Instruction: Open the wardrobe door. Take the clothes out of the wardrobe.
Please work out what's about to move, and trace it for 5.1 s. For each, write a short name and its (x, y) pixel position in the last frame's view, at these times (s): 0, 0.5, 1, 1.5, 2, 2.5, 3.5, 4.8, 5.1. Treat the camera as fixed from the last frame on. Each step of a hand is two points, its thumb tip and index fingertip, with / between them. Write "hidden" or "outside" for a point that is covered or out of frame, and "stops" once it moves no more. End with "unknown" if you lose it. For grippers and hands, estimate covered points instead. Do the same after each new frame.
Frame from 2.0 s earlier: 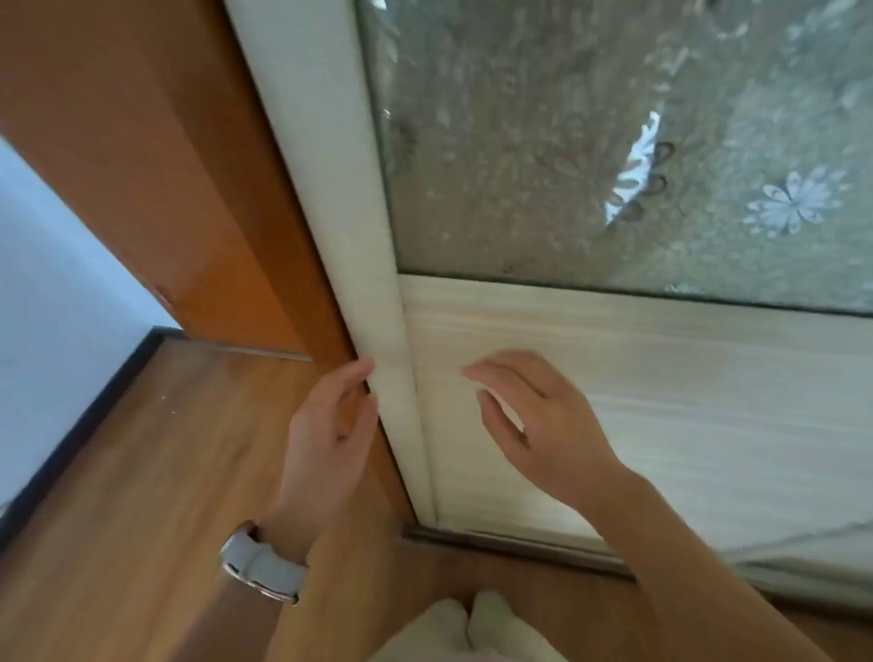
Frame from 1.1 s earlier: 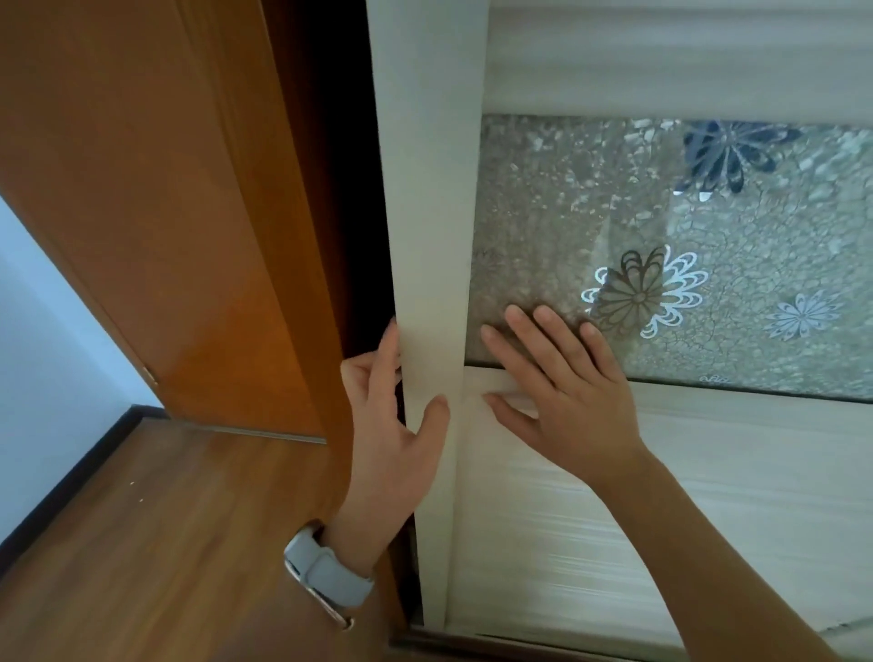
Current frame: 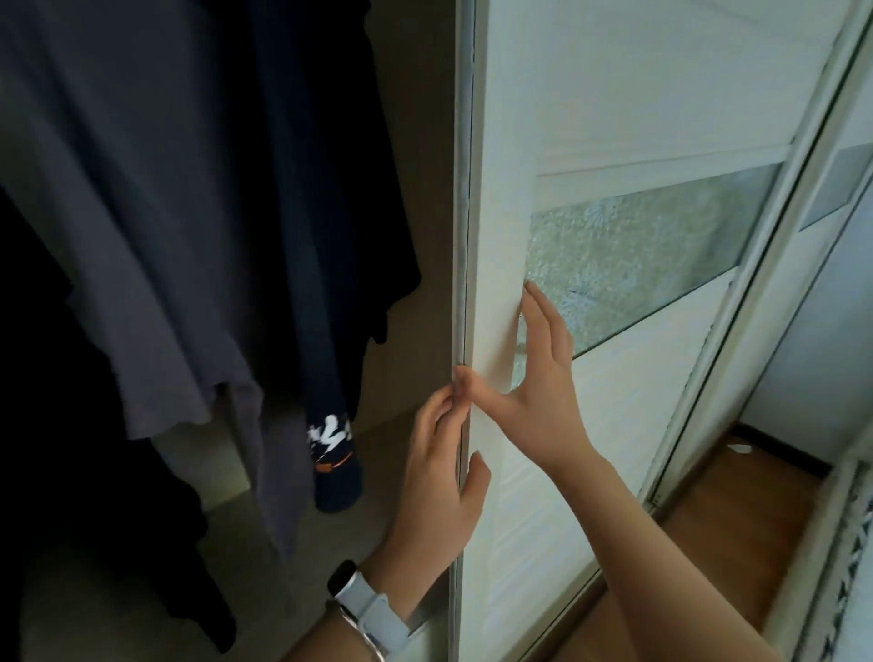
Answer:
white sliding wardrobe door with glass strip: (648, 259) (702, 231) (722, 227) (725, 215) hidden hidden hidden hidden hidden
navy shorts on purple hanger: (321, 191) (321, 191) (321, 191) (321, 191) (321, 191) (337, 184) (284, 192) hidden hidden
gray T-shirt on blue hanger: (150, 232) (150, 232) (150, 232) (150, 232) (150, 232) (173, 191) (68, 178) hidden hidden
left hand: (485, 446)/(475, 378) (571, 363)/(549, 333) (600, 343)/(582, 323) (581, 351)/(582, 348) (288, 201)/(297, 198) outside outside unknown
right hand: (458, 365)/(515, 285) (564, 318)/(599, 254) (594, 304)/(629, 244) (591, 294)/(630, 244) (369, 231)/(364, 238) outside outside unknown

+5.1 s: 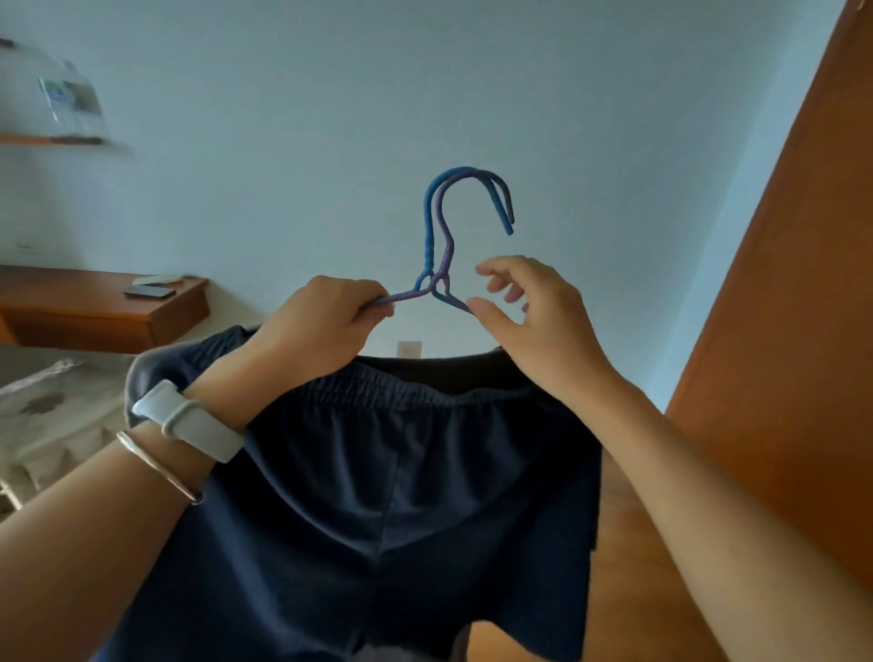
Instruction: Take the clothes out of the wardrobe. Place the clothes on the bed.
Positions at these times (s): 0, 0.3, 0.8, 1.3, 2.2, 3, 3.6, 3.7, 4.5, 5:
navy shorts on purple hanger: (389, 505) (389, 437) (394, 371) (231, 406) outside outside outside outside outside outside
gray T-shirt on blue hanger: (409, 652) (374, 549) (426, 436) (239, 440) outside outside outside outside outside outside
left hand: (388, 292)/(387, 306) (379, 286)/(378, 296) (331, 281)/(335, 280) (131, 316)/(140, 316) outside unknown
right hand: (472, 300)/(475, 270) (429, 292)/(417, 283) (363, 260)/(348, 261) (159, 289)/(155, 293) outside outside unknown

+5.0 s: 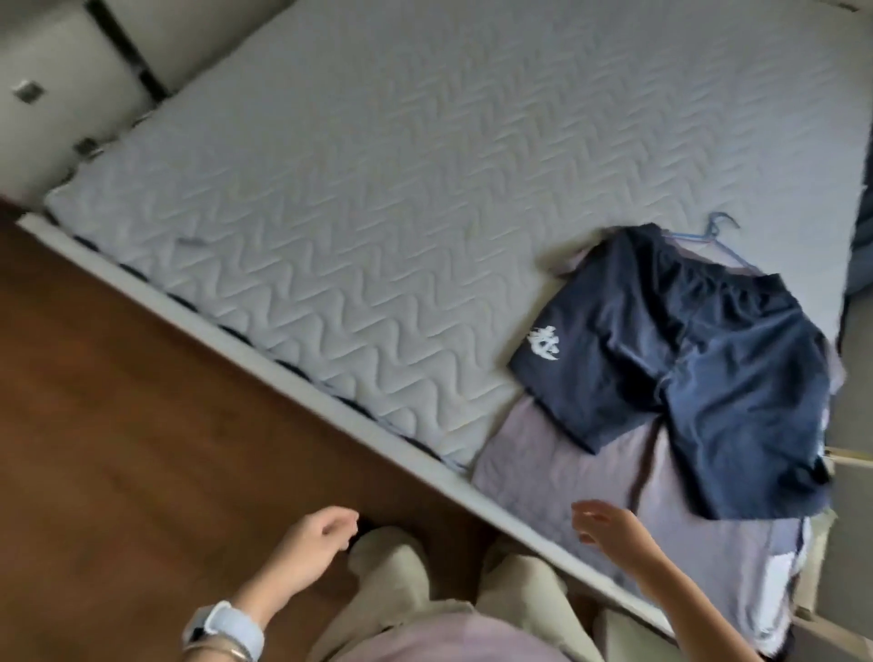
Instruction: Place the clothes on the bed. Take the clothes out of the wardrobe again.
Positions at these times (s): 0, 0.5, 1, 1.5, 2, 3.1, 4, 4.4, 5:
left hand: (350, 532)/(361, 529) outside outside outside outside outside unknown
right hand: (584, 531)/(573, 525) (318, 468)/(313, 474) (115, 362)/(133, 370) outside outside outside unknown

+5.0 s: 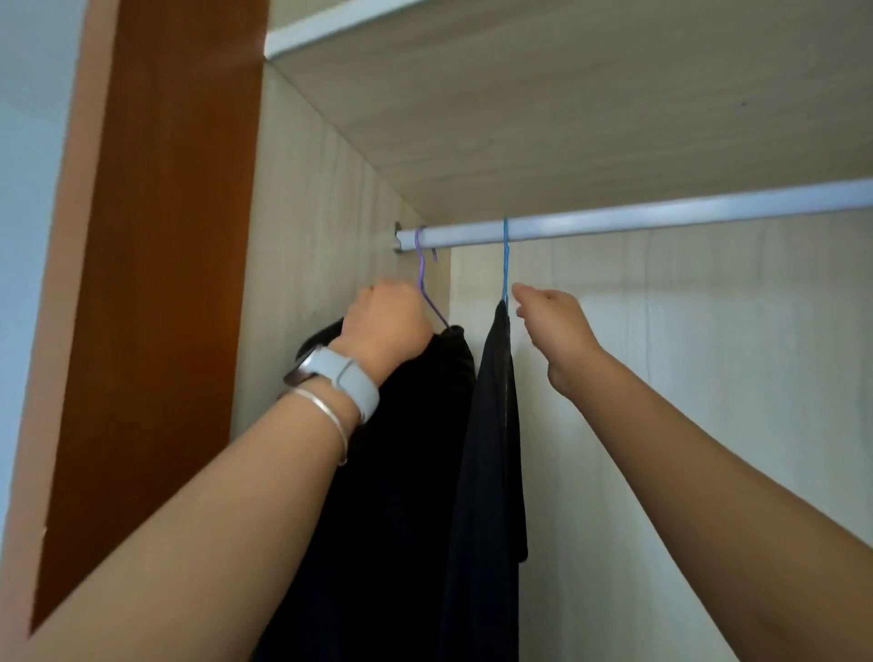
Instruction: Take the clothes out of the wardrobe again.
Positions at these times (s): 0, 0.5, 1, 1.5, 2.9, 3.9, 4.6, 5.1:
black Li-Ning T-shirt on blue hanger: (491, 505) (504, 481) (479, 493) outside hidden hidden hidden hidden
black trousers on purple hanger: (382, 519) (383, 468) (368, 454) (510, 486) hidden hidden hidden hidden
left hand: (411, 316)/(400, 303) (400, 294)/(391, 296) (417, 269)/(419, 269) (337, 405)/(341, 451) unknown
right hand: (517, 289)/(518, 306) (499, 268)/(490, 269) (498, 265)/(472, 278) (339, 374)/(300, 415) unknown

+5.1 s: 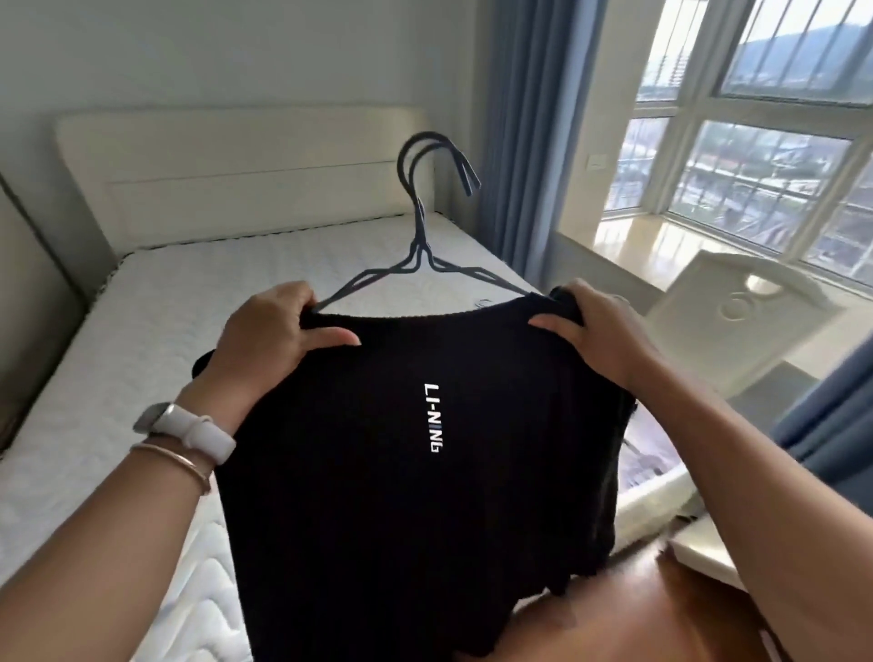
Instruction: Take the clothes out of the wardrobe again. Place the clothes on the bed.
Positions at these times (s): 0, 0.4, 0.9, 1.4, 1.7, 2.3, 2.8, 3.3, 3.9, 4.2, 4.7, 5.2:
navy shorts on purple hanger: (541, 367) (541, 367) (541, 367) (541, 367) (541, 367) (541, 367) (541, 367) (541, 367) (541, 367) (541, 367) (541, 367) (526, 377)
black Li-Ning T-shirt on blue hanger: (423, 491) (364, 368) (345, 355) (336, 389) (347, 425) (338, 436) stops
black trousers on purple hanger: (607, 491) (519, 384) (452, 364) (431, 391) (444, 428) (459, 458) stops
left hand: (359, 338)/(313, 319) (285, 214)/(253, 193) (277, 242)/(262, 246) (275, 295)/(267, 301) (289, 358)/(288, 356) (350, 481)/(354, 472) (416, 576)/(421, 581) (571, 533)/(571, 536) (584, 459)/(589, 465) (582, 443)/(582, 451) (535, 353)/(526, 354) (504, 345)/(489, 344)
right hand: (526, 311)/(557, 303) (425, 195)/(436, 182) (371, 226)/(382, 230) (354, 286)/(361, 285) (373, 337)/(370, 337) (474, 457)/(465, 451) (618, 619)/(610, 621) (795, 569)/(782, 570) (765, 500)/(760, 502) (715, 424)/(710, 428) (591, 331)/(589, 337) (511, 313)/(506, 309)

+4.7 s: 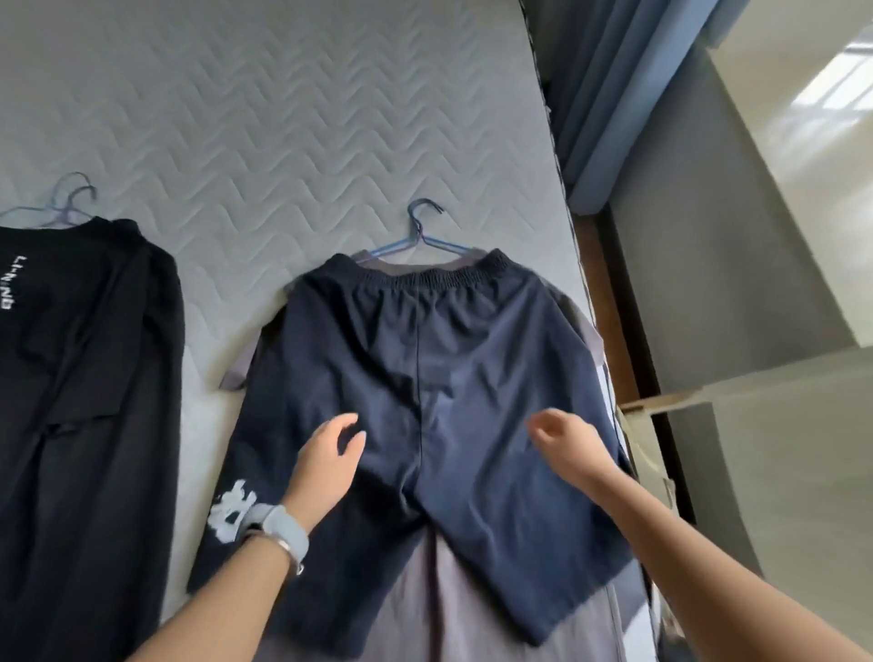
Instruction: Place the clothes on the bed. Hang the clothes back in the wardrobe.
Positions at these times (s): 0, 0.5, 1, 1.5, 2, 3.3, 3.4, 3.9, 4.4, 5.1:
navy shorts on purple hanger: (423, 423) (422, 396) (425, 396) (383, 481) hidden hidden hidden hidden hidden hidden
left hand: (360, 436)/(355, 419) (390, 331)/(376, 312) (391, 337)/(380, 313) (272, 183)/(275, 234) unknown
right hand: (537, 429)/(530, 435) (448, 260)/(450, 241) (426, 236)/(426, 242) (298, 214)/(273, 209) unknown

